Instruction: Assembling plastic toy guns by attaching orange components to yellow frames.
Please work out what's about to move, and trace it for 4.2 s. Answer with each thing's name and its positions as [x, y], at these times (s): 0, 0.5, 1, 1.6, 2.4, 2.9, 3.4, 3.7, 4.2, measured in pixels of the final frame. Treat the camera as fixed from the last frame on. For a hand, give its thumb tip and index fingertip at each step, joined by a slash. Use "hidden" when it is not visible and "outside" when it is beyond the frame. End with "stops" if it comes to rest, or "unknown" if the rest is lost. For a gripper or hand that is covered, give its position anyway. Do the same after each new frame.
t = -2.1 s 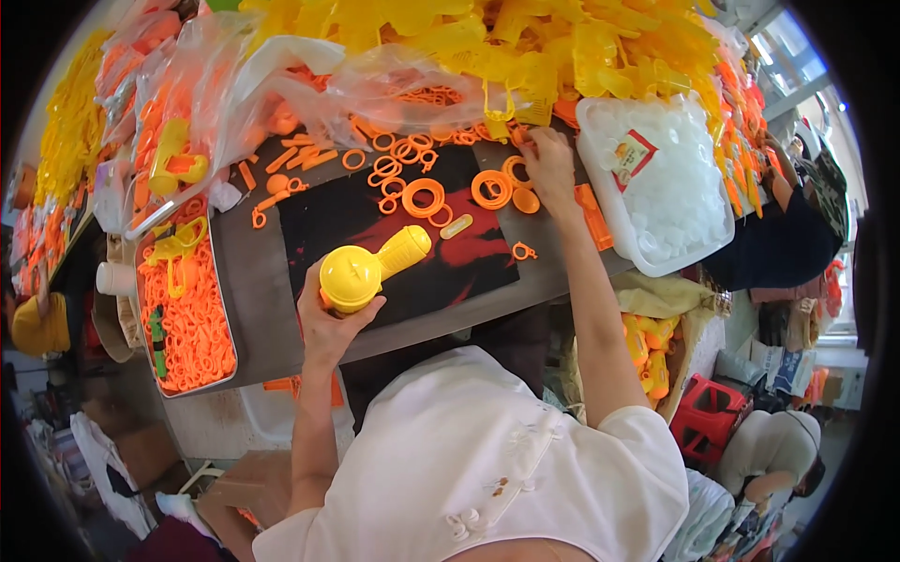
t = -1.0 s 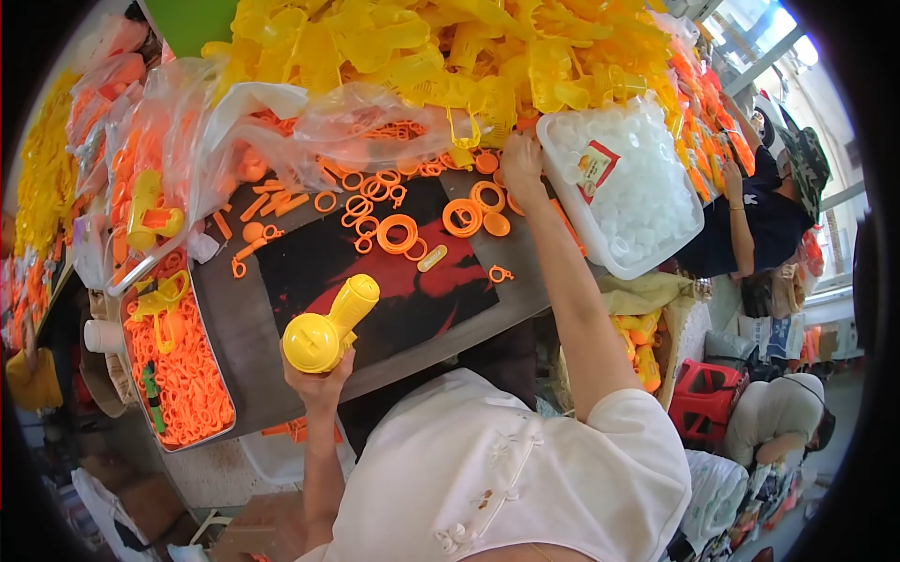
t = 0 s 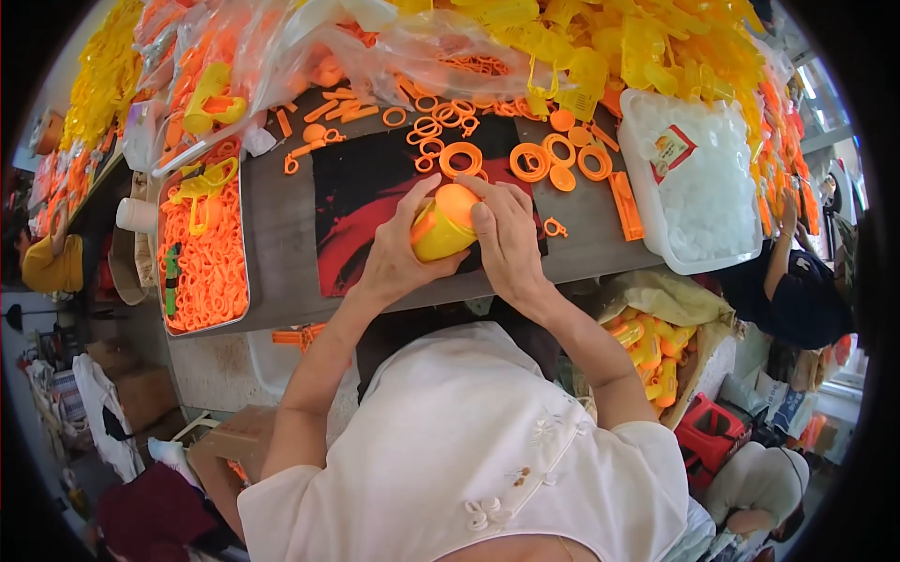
yellow toy gun body: [439, 233] [444, 235] [466, 262] [456, 242] [457, 223] [454, 239] [447, 247] [441, 260] [452, 261]
large orange dome cap: [457, 207] [466, 213] [466, 218] [466, 224] [456, 184] [450, 198] [442, 221] [434, 220] [461, 253]
small orange oval cap: [562, 178] [562, 178] [562, 178] [549, 188] [531, 202] [531, 219] [516, 224] [525, 238] hidden
left hand: [462, 254]/[436, 179] [462, 256]/[442, 176] [461, 281]/[473, 228] [459, 270]/[460, 203] [469, 237]/[439, 161] [469, 252]/[438, 180] [458, 266]/[425, 198] [454, 274]/[422, 204] [451, 279]/[440, 211]
right hand: [475, 208]/[460, 186] [477, 217]/[472, 186] [449, 205]/[438, 216] [544, 175]/[550, 168] [546, 201]/[526, 178] [531, 173]/[479, 176] [513, 179]/[464, 186] [495, 161]/[439, 174] [487, 189]/[472, 223]

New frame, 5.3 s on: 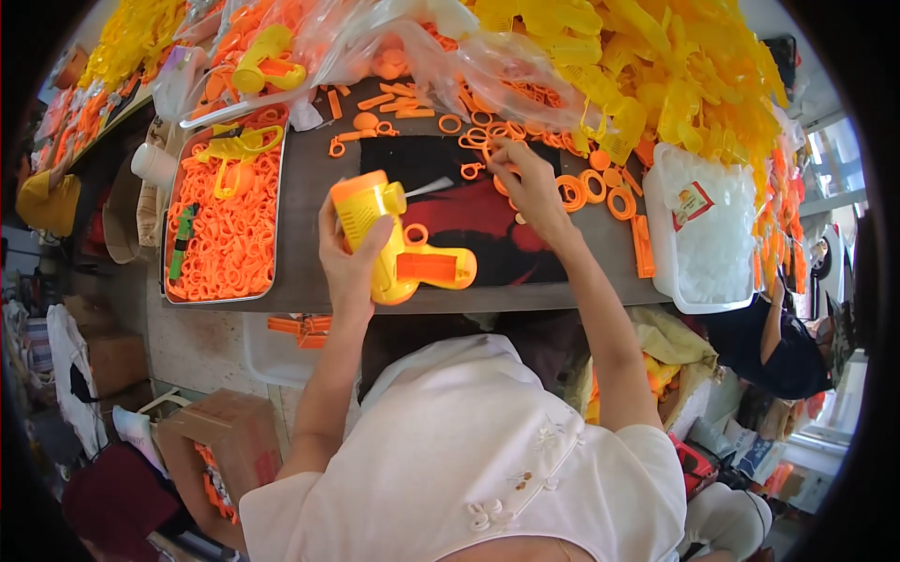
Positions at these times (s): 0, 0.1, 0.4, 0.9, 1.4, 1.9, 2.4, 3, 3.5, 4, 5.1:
yellow toy gun body: [384, 240] [395, 227] [429, 209] [479, 222] [483, 219] [492, 220] [494, 223] [461, 226] [475, 232] [456, 248] [466, 232]
large orange dome cap: hidden hidden hidden hidden [497, 258] hidden hidden hidden [431, 236] [427, 230] [414, 230]
small orange oval cap: [471, 267] [480, 260] [472, 255] [524, 283] [510, 300] [510, 299] [496, 303] [425, 296] [451, 300] [444, 305] [434, 301]
orange ring collar: [495, 149] [485, 168] [504, 202] [503, 207] hidden hidden hidden hidden hidden hidden hidden
orange oval trim loop: hidden hidden hidden hidden hidden hidden hidden hidden [500, 190] hidden [448, 227]
left hand: [386, 220]/[346, 188] [406, 210]/[360, 169] [450, 217]/[407, 147] [492, 224]/[459, 150] [515, 222]/[460, 150] [514, 227]/[478, 161] [521, 218]/[493, 167] [451, 254]/[452, 192] [450, 250]/[450, 207] [449, 233]/[450, 212] [433, 230]/[431, 210]
right hand: [492, 164]/[497, 155] [488, 183]/[494, 175] [500, 218]/[512, 185] [517, 204]/[510, 202] [507, 214]/[496, 190] [518, 221]/[513, 191] [518, 217]/[505, 197] [491, 150]/[489, 139] [489, 191]/[487, 186] [473, 227]/[474, 223] [531, 208]/[535, 195]

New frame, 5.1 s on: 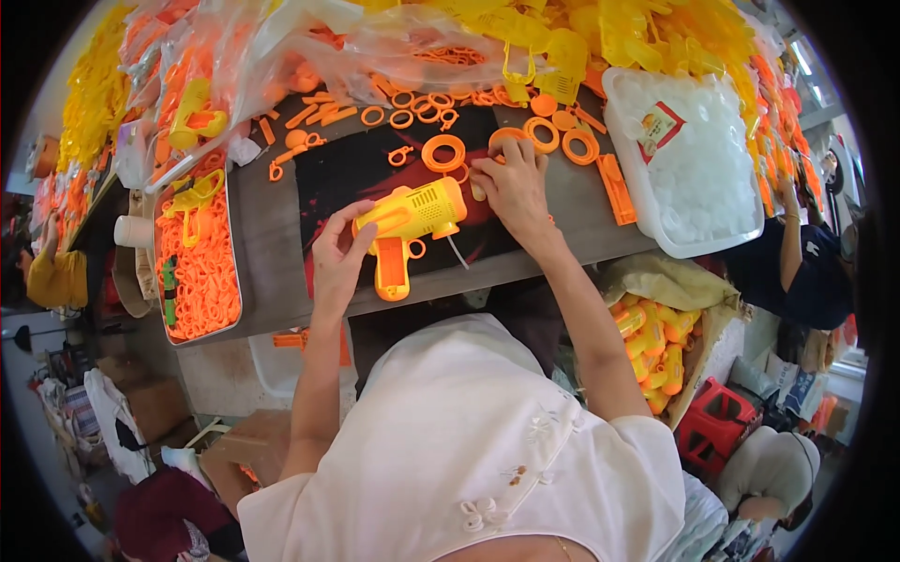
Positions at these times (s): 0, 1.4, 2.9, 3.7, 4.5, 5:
large orange dome cap: [357, 230] hidden hidden [389, 228] [390, 209] [391, 195]
small orange oval cap: [392, 295] [416, 288] [416, 288] [418, 289] [412, 289] [427, 281]
orange oval trim loop: [391, 219] hidden [413, 216] hidden hidden hidden
gold oval sticker: [478, 190] hidden [414, 212] [421, 211] hidden hidden
left hand: [374, 226]/[371, 206] [417, 226]/[411, 205] [414, 229]/[418, 213] [415, 231]/[417, 213] [405, 235]/[412, 217] [401, 248]/[376, 189]
right hand: [479, 176]/[481, 162] [450, 226]/[434, 207] [459, 219]/[446, 194] [440, 204]/[450, 190] [437, 222]/[439, 187] [435, 221]/[427, 181]

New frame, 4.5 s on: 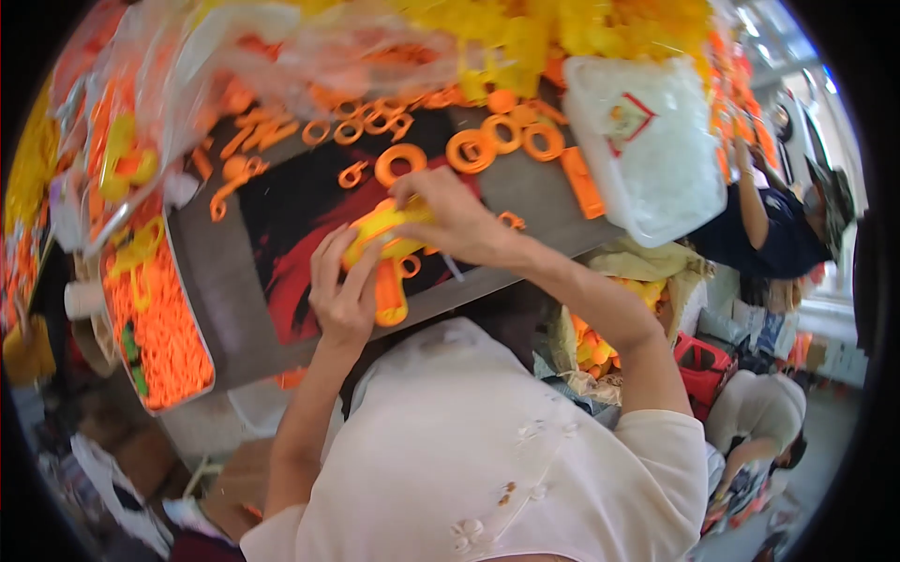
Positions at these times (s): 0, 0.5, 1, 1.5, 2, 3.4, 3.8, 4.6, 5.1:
yellow toy gun body: [388, 235] [377, 263] [387, 244] [382, 241] [383, 244] [378, 245] [384, 242] [414, 233] [390, 252]
large orange dome cap: [354, 235] [355, 222] [419, 217] [394, 214] [393, 217] [402, 218] [409, 215] [445, 210] [423, 215]
small orange oval cap: [391, 319] [408, 312] [442, 288] [428, 278] [426, 282] [427, 276] [433, 274] [462, 278] [453, 290]
orange oval trim loop: hidden hidden hidden hidden hidden hidden hidden [468, 215] [421, 224]
left hand: [372, 259]/[378, 240] [371, 276]/[335, 215] [385, 269]/[368, 208] [353, 266]/[331, 215] [350, 263]/[336, 209] [353, 152]/[348, 130] [363, 224]/[360, 183] [388, 226]/[399, 190] [375, 224]/[378, 204]
right hand: [404, 239]/[402, 202] [406, 243]/[392, 200] [349, 126]/[344, 112] [361, 76]/[362, 75] [356, 54]/[360, 44] [372, 157]/[380, 143] [412, 192]/[419, 183] [461, 205]/[462, 199] [393, 224]/[400, 215]

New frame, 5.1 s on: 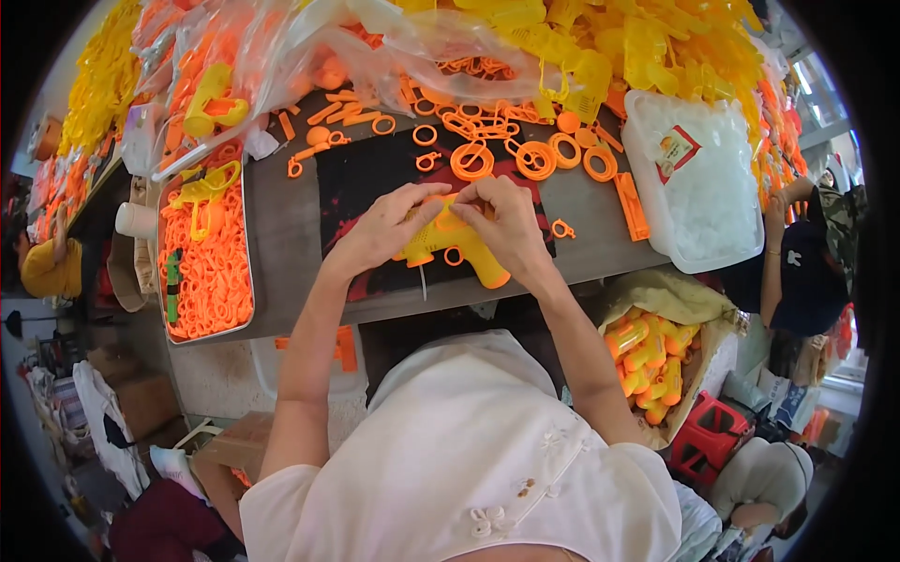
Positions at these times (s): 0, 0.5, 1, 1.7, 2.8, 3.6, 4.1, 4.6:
yellow toy gun body: [447, 235] [435, 223] [420, 222] stops
large orange dome cap: [483, 207] [462, 207] [445, 203] [463, 196] stops
small orange oval cap: [499, 281] [481, 269] [468, 262] [486, 262] stops
orange oval trim loop: [481, 212] [436, 214] [419, 211] [433, 208] stops
white plastic bag: [344, 20] [344, 20] [344, 20] [344, 20] [351, 57] [304, 67] [294, 75] [316, 75]
left hand: [439, 207]/[443, 192] [424, 221]/[418, 195] [393, 220]/[394, 195] [369, 182]/[362, 162] [325, 90]/[335, 75] [292, 34]/[291, 34] [294, 36]/[294, 39] [267, 20]/[266, 22]
right hand: [455, 210]/[462, 203] [539, 173]/[541, 163] [466, 168]/[474, 131] [555, 172]/[572, 146] [384, 59]/[370, 35] [318, 45]/[308, 30] [307, 49]/[295, 39] [309, 55]/[303, 52]

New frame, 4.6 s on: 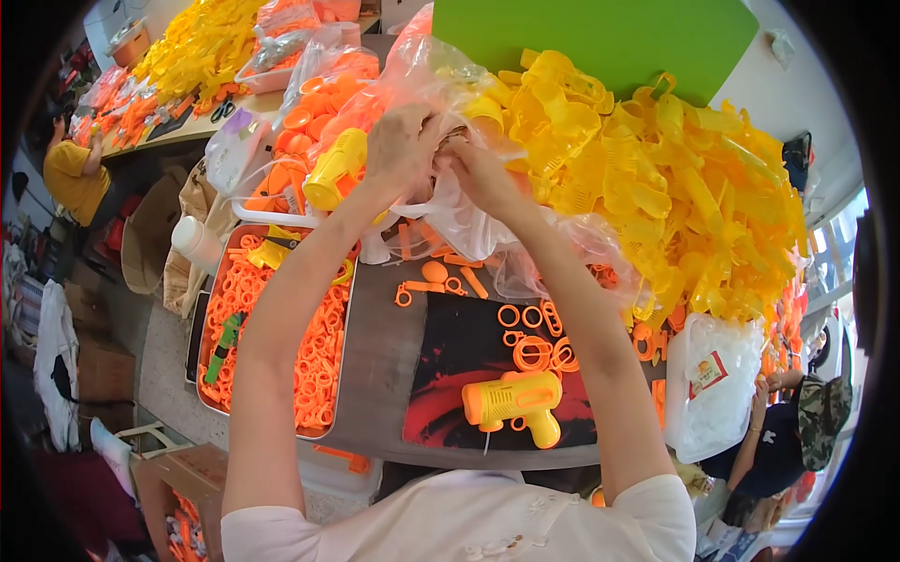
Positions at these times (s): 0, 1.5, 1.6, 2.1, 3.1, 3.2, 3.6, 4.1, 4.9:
yellow toy gun body: [517, 400] [517, 400] [517, 400] [517, 400] [534, 401] [536, 402] [560, 421] stops
large orange dome cap: [555, 389] [555, 389] [555, 389] [555, 389] [551, 385] [554, 386] [571, 398] stops
orange oval trim loop: [532, 398] [532, 398] [532, 398] [532, 398] [520, 384] [521, 383] [538, 390] [538, 390] hidden
white plastic bag: [453, 204] [459, 209] [464, 210] [481, 209] [462, 209] stops
bunch of gold and white stickers: hidden hidden hidden [582, 349] [632, 378] [631, 380] [634, 384] [633, 386] [644, 401]
left hand: [438, 120]/[431, 118] [452, 148]/[444, 142] [456, 152]/[449, 145] [442, 205]/[443, 200] [467, 399]/[477, 369] [471, 398]/[482, 368] [512, 395]/[525, 368] [628, 373]/[635, 359] [606, 377]/[608, 351]
right hand: [450, 174]/[444, 166] [468, 179]/[465, 171] [473, 187]/[468, 172] [588, 366]/[593, 347] [619, 393]/[626, 387] [622, 393]/[627, 389] [628, 397]/[631, 395] [630, 388]/[626, 386] [607, 390]/[599, 386]

